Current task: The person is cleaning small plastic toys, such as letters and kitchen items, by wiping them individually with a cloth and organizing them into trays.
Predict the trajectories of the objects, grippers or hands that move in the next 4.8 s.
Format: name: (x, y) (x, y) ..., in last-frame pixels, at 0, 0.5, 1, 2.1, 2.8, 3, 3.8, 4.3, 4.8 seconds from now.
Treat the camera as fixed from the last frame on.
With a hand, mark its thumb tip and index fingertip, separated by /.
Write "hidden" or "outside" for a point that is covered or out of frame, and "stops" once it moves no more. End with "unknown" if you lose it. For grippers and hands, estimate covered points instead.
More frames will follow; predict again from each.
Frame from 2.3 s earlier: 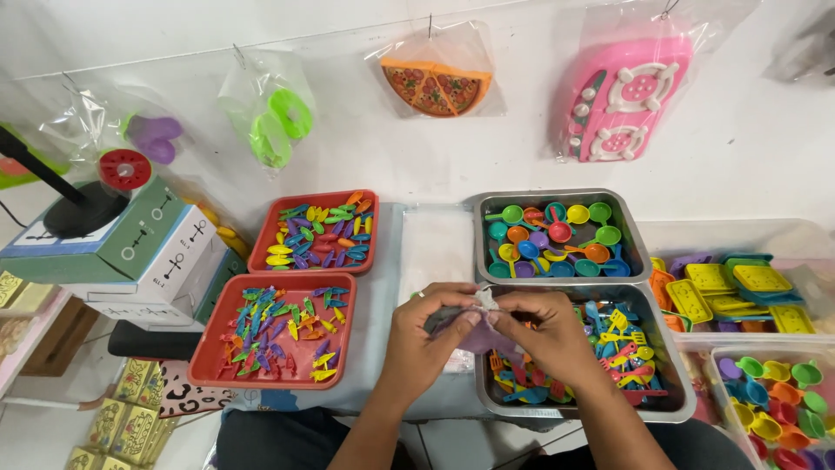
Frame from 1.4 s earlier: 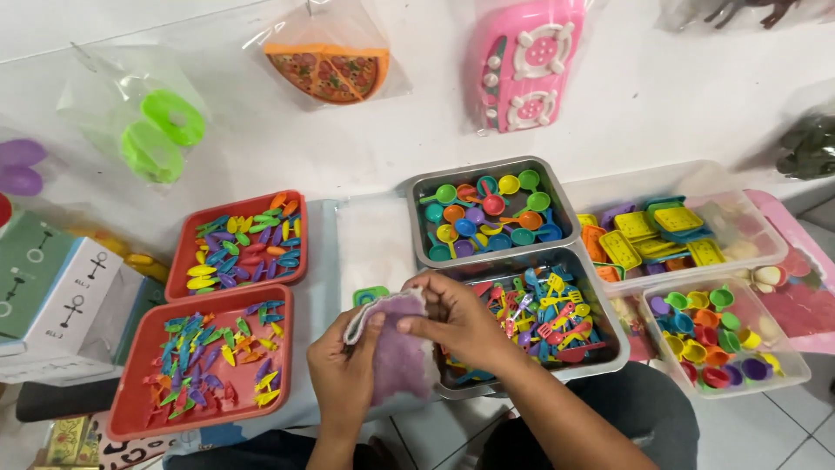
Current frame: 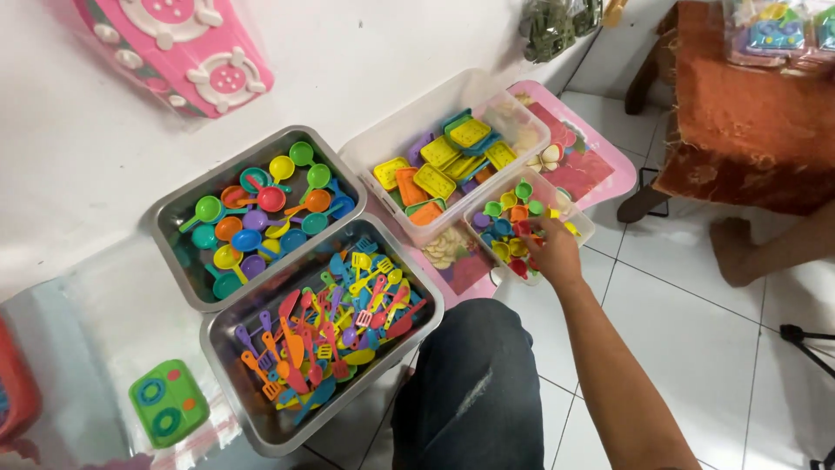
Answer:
purple cleaning cloth: hidden outside (128, 398) (106, 420) (143, 403) (145, 410) (142, 419) (169, 416) (147, 406)
small blue toy cup: (501, 228) (493, 204) (151, 376) (134, 374) (107, 388) (131, 396) (122, 413) (153, 381) (134, 376)
right hand: (522, 240)/(528, 223) (481, 218)/(494, 193) (183, 397)/(174, 366) (174, 401)/(114, 369) (137, 412)/(84, 375) (152, 422)/(103, 384) (155, 428)/(117, 388) (193, 397)/(135, 352) (165, 385)/(126, 328)

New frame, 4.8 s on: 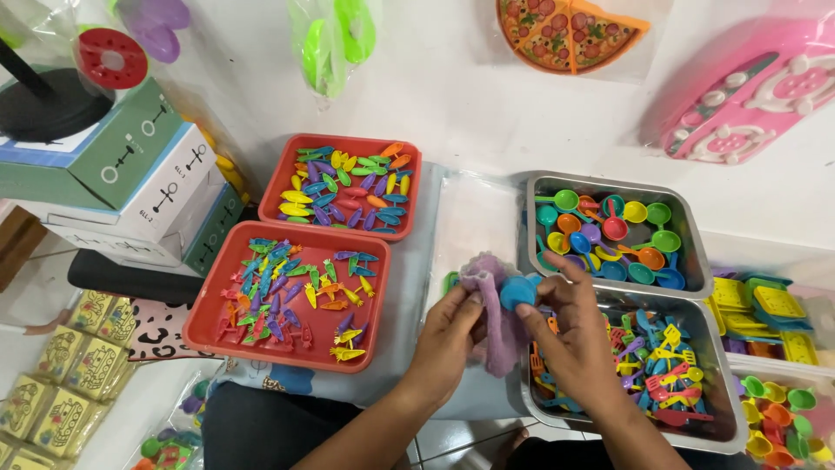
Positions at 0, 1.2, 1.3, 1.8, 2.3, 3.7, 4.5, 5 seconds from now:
purple cleaning cloth: (496, 316) (491, 307) (501, 311) (501, 312) (492, 324) (498, 315) (486, 312) (477, 319)
left hand: (480, 301)/(499, 283) (488, 308)/(504, 292) (497, 315)/(513, 298) (491, 311)/(510, 301) (454, 288)/(496, 285) (492, 314)/(507, 302) (488, 312)/(496, 303) (478, 304)/(489, 314)
right hand: (524, 314)/(540, 261) (512, 318)/(514, 293) (521, 312)/(523, 286) (520, 318)/(513, 292) (534, 307)/(525, 284) (527, 320)/(520, 268) (512, 324)/(510, 289) (480, 355)/(523, 305)

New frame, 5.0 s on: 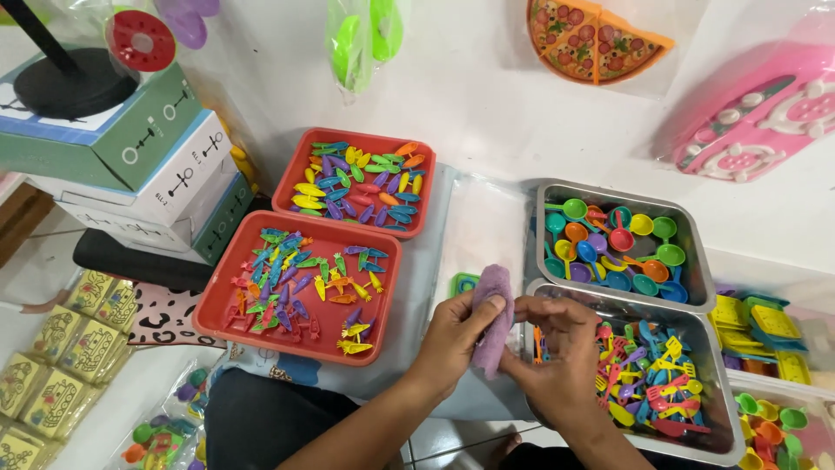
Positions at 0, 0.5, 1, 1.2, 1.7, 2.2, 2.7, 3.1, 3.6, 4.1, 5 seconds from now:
purple cleaning cloth: (493, 319) (497, 328) (493, 309) (497, 310) (508, 314) (511, 322) (506, 322) (504, 332) (497, 320) (515, 333) (507, 305)
small blue toy cup: (526, 308) (525, 312) (547, 303) (534, 302) (529, 303) (531, 307) (524, 302) (517, 308) (505, 308) (542, 319) (535, 316)
left hand: (495, 304)/(505, 315) (505, 313)/(511, 319) (483, 300)/(495, 289) (491, 305)/(507, 302) (503, 314)/(517, 313) (509, 317)/(513, 302) (505, 317)/(514, 298) (500, 317)/(508, 327) (494, 307)/(512, 288) (512, 321)/(529, 326) (505, 316)/(509, 291)
right hand: (494, 355)/(541, 308) (517, 340)/(538, 291) (547, 329)/(558, 283) (538, 317)/(537, 286) (543, 311)/(549, 295) (530, 325)/(535, 303) (521, 323)/(530, 302) (509, 333)/(523, 297) (504, 337)/(508, 296) (537, 347)/(532, 298) (521, 337)/(531, 298)

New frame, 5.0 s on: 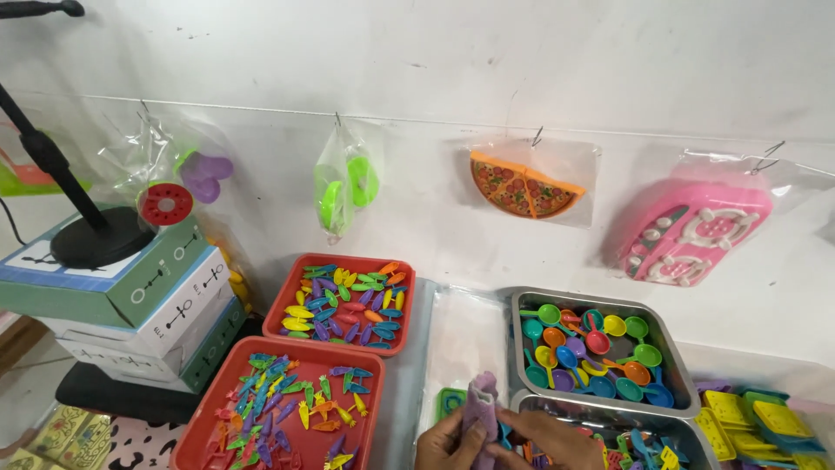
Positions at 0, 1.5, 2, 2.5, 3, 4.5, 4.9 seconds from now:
purple cleaning cloth: (481, 418) (421, 384) (469, 418) (471, 426) (479, 423) (550, 442) (542, 412)
small blue toy cup: (504, 430) (467, 424) hidden hidden hidden (480, 418) (480, 418)
left hand: (480, 430)/(483, 402) (417, 380)/(426, 385) (474, 431)/(477, 413) (467, 421)/(472, 424) (485, 434)/(476, 410) (428, 421)/(428, 403) (376, 297)/(359, 294)
right hand: (492, 453)/(497, 410) (479, 435)/(478, 410) (481, 447)/(490, 411) (493, 438)/(501, 394) (497, 435)/(512, 374) (567, 450)/(554, 429) (564, 413)/(551, 395)

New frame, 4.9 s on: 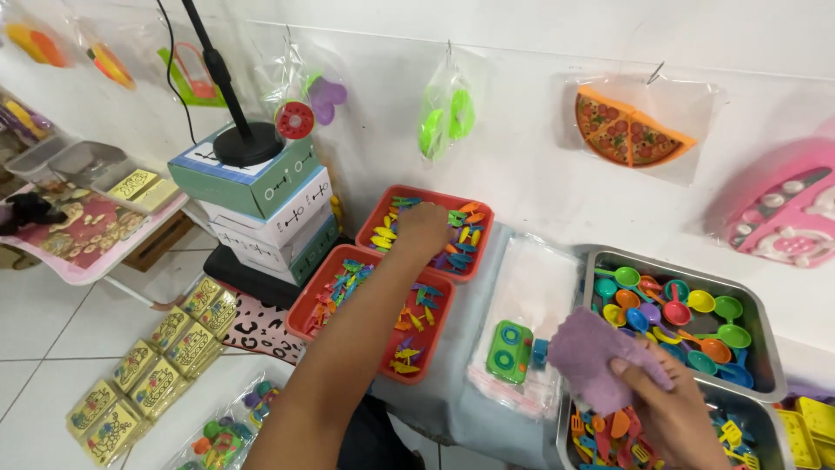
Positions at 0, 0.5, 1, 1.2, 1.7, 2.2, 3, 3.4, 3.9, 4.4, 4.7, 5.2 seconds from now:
purple cleaning cloth: (598, 359) (585, 369) (576, 362) (573, 363) (575, 318) (530, 326) (534, 346) (528, 354) (522, 359) (528, 347) (529, 343) (535, 337)
small green two-piece toy vegetable: hidden hidden hidden (445, 195) (546, 315) (513, 317) (507, 320) hidden hidden hidden (497, 330) (519, 327)
left hand: (451, 232)/(436, 228) (439, 217)/(448, 208) (441, 215)/(439, 213) (442, 203)/(443, 199) (528, 335)/(544, 316) (516, 331)/(526, 308) (519, 332)/(518, 319) (517, 328)/(512, 320) (518, 326)/(519, 320) (522, 334)/(527, 325) (522, 335)/(520, 323) (517, 338)/(526, 315)
right hand: (621, 363)/(611, 347) (596, 377)/(589, 363) (586, 371)/(580, 362) (580, 372)/(575, 364) (563, 340)/(574, 319) (540, 346)/(535, 318) (545, 343)/(548, 327) (537, 349)/(536, 331) (537, 343)/(536, 329) (539, 345)/(534, 331) (537, 346)/(525, 318) (544, 327)/(544, 309)

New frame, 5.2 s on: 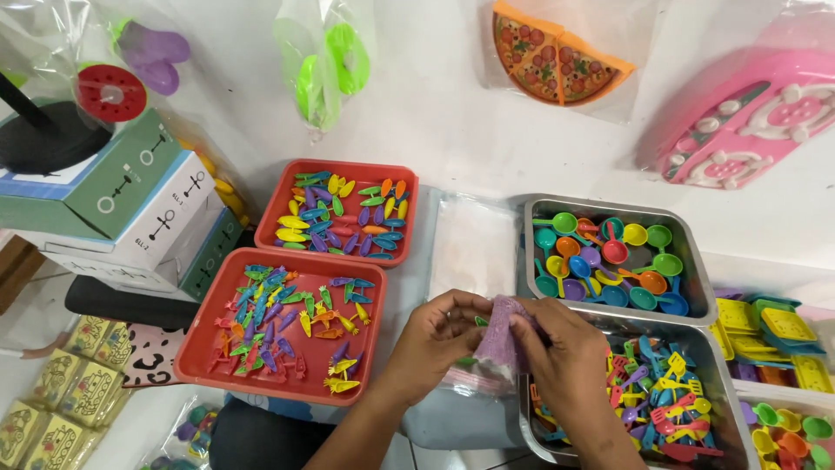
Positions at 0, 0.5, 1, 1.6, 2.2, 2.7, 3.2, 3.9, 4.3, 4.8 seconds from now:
purple cleaning cloth: (504, 337) (508, 321) (505, 344) (507, 337) (496, 347) (508, 343) (675, 292) (695, 299) (708, 301) (653, 310)
small green two-piece toy vegetable: (481, 321) (463, 294) (501, 316) (508, 321) (494, 318) (497, 309) (473, 287) (476, 273) hidden hidden
green toy stove: (464, 349) (464, 349) (464, 349) (464, 349) (464, 349) (464, 349) (464, 349) (471, 333) (479, 282) (457, 273)
left hand: (482, 338)/(488, 309) (468, 317)/(461, 301) (486, 339)/(491, 310) (489, 338)/(490, 305) (481, 331)/(475, 304) (483, 329)/(480, 299) (464, 298)/(463, 280) (457, 365)/(475, 291) (461, 326)/(484, 267) (489, 335)/(484, 293)
right hand: (511, 323)/(508, 302) (525, 320)/(516, 294) (516, 341)/(512, 315) (519, 336)/(508, 314) (512, 345)/(503, 318) (517, 336)/(518, 291) (714, 286)/(646, 249) (776, 292)/(684, 250) (787, 291)/(701, 255) (761, 325)/(650, 268)

